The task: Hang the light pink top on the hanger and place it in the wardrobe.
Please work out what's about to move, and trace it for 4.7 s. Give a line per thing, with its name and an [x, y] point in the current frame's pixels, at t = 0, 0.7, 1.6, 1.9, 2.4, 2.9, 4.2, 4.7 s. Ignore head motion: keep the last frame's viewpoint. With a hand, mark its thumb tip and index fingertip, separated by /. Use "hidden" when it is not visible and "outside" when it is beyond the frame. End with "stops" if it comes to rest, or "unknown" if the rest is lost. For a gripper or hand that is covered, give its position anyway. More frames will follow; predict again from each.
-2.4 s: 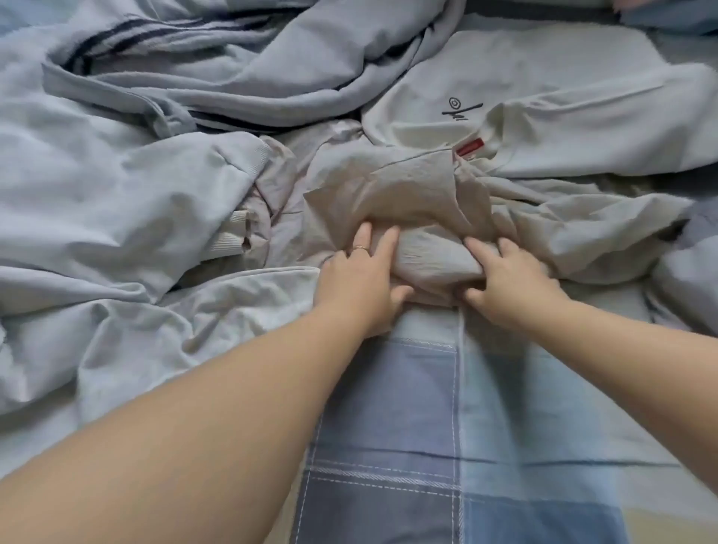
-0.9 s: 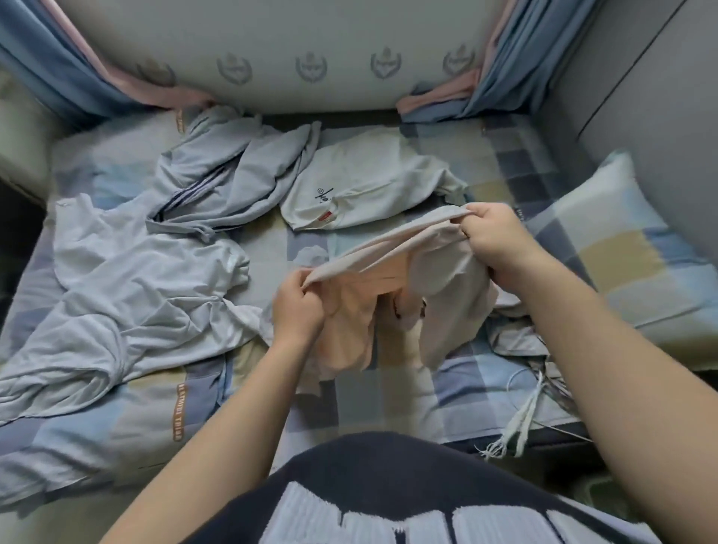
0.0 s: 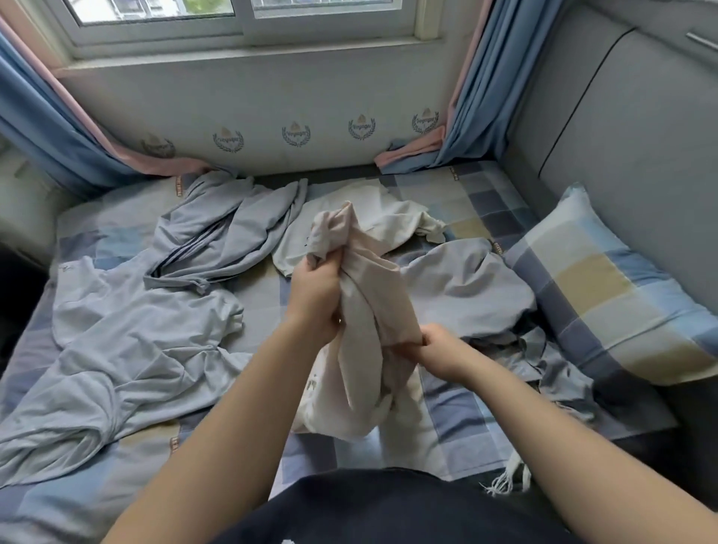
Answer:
light pink zip top: [359, 325] [374, 340] [381, 329] [387, 341] [363, 336] [410, 358] [414, 347] [408, 374]
left hand: [340, 245]/[349, 244] [395, 271]/[390, 247] [412, 338]/[406, 329] [367, 290]/[382, 295] [341, 248]/[351, 250] [385, 319]/[364, 294] [362, 287]/[350, 313] [372, 324]/[384, 333]
right hand: [393, 352]/[395, 354] [396, 223]/[387, 232] [407, 244]/[400, 252] [410, 299]/[413, 280] [365, 379]/[384, 350] [443, 271]/[430, 282] [448, 253]/[448, 265] [440, 280]/[446, 262]

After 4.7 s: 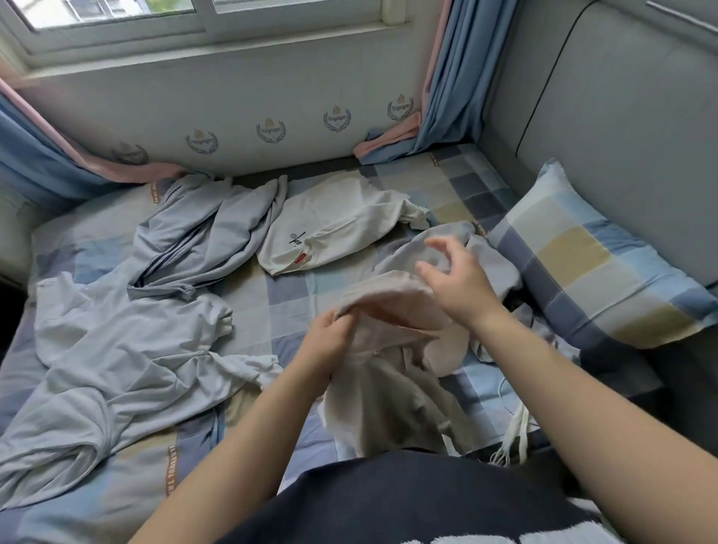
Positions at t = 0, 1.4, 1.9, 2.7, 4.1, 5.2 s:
light pink zip top: [393, 359] [432, 317] [442, 369] [334, 496] hidden hidden
left hand: [354, 313]/[366, 321] [407, 323]/[400, 351] [370, 374]/[381, 363] [273, 478]/[261, 480] unknown
right hand: [417, 263]/[422, 245] [475, 250]/[446, 241] [533, 316]/[506, 305] outside unknown

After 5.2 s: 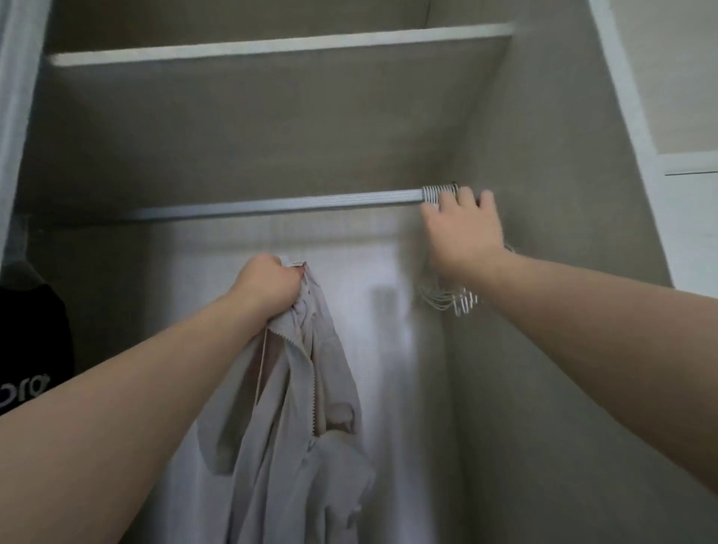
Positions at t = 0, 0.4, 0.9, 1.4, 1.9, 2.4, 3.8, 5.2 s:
light pink zip top: [292, 415] [284, 403] [308, 401] [362, 494] hidden hidden hidden hidden
white wire hanger: hidden hidden [426, 222] [471, 246] hidden hidden hidden hidden
left hand: [297, 266]/[290, 288] [287, 264]/[281, 285] [301, 251]/[287, 274] [339, 280]/[322, 320] outside unknown
right hand: [441, 237]/[436, 216] [467, 227]/[460, 221] [454, 210]/[463, 202] [558, 261]/[529, 267] unknown

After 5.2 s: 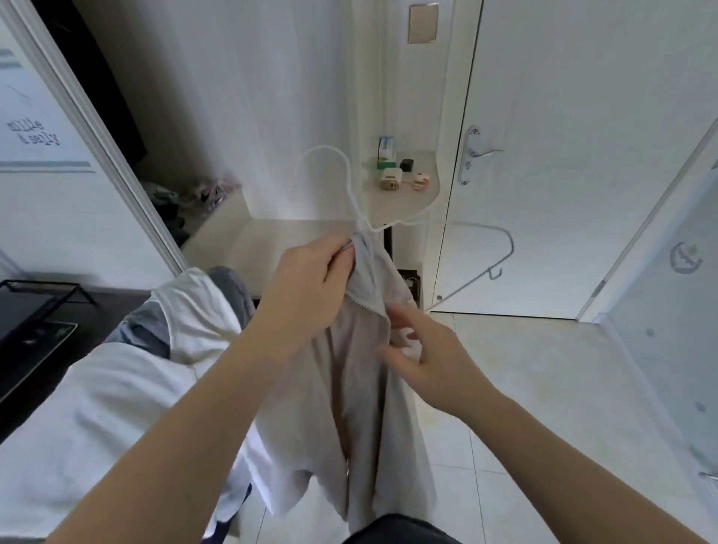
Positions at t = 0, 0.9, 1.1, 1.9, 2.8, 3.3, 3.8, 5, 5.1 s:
light pink zip top: [353, 393] [350, 426] [359, 424] [408, 417] [385, 413] [361, 387] [373, 379] [374, 385] [363, 390]
white wire hanger: [387, 236] [341, 327] [340, 342] [428, 321] [393, 313] [346, 272] [381, 300] [369, 285] [362, 286]
left hand: [346, 245]/[344, 272] [302, 324]/[295, 346] [311, 347]/[295, 371] [363, 345]/[378, 345] [344, 313]/[350, 314] [290, 283]/[306, 289] [327, 299]/[336, 302] [320, 288]/[329, 300] [311, 290]/[323, 301]
right hand: [380, 348]/[375, 323] [445, 393]/[435, 383] [462, 366]/[458, 370] [397, 339]/[411, 358] [397, 318]/[393, 316] [464, 337]/[444, 324] [424, 245]/[411, 245] [401, 272]/[393, 250] [401, 285]/[390, 277]

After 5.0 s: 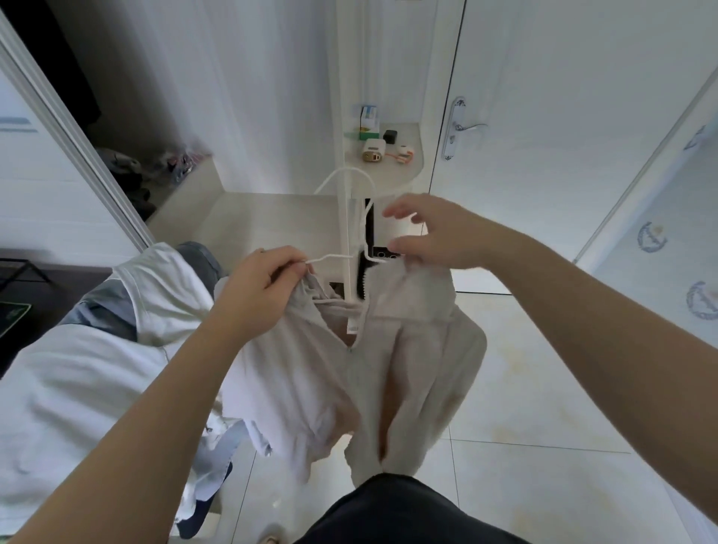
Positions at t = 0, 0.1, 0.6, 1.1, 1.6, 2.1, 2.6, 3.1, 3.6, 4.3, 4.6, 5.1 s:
light pink zip top: [359, 365] [347, 370] [352, 372] [371, 370] [323, 265] [246, 149] outside outside outside outside outside outside
white wire hanger: [353, 260] [346, 261] [363, 290] [358, 235] [299, 109] outside outside outside outside outside outside outside
left hand: [301, 263]/[311, 275] [290, 265]/[303, 277] [268, 216]/[286, 205] [302, 232]/[314, 234] [241, 111]/[255, 114] [186, 22]/[205, 29] outside outside outside outside outside outside
right hand: [388, 246]/[380, 223] [388, 260]/[377, 252] [379, 301]/[383, 322] [389, 259]/[379, 261] [391, 178]/[392, 175] [282, 7]/[317, 30] outside outside outside outside outside outside

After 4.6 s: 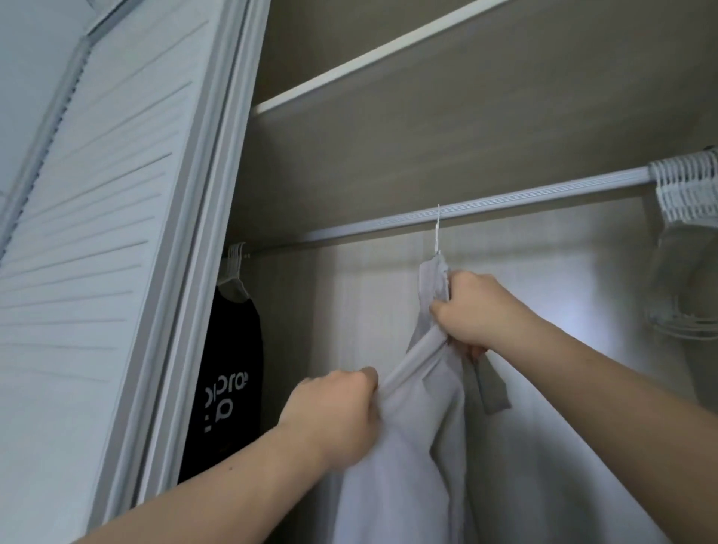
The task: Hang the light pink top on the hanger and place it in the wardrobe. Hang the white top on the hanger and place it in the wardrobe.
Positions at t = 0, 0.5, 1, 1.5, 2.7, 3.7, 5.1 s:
light pink zip top: [409, 421] [343, 434] [275, 421] [228, 424] hidden hidden hidden
white wire hanger: [438, 247] [386, 250] [298, 265] [255, 272] hidden hidden hidden
left hand: [372, 398]/[364, 398] [269, 379]/[265, 379] [235, 371]/[246, 370] [215, 363]/[209, 359] unknown
right hand: [437, 301]/[446, 302] [353, 304]/[360, 314] [290, 306]/[292, 315] [231, 311]/[233, 306] unknown

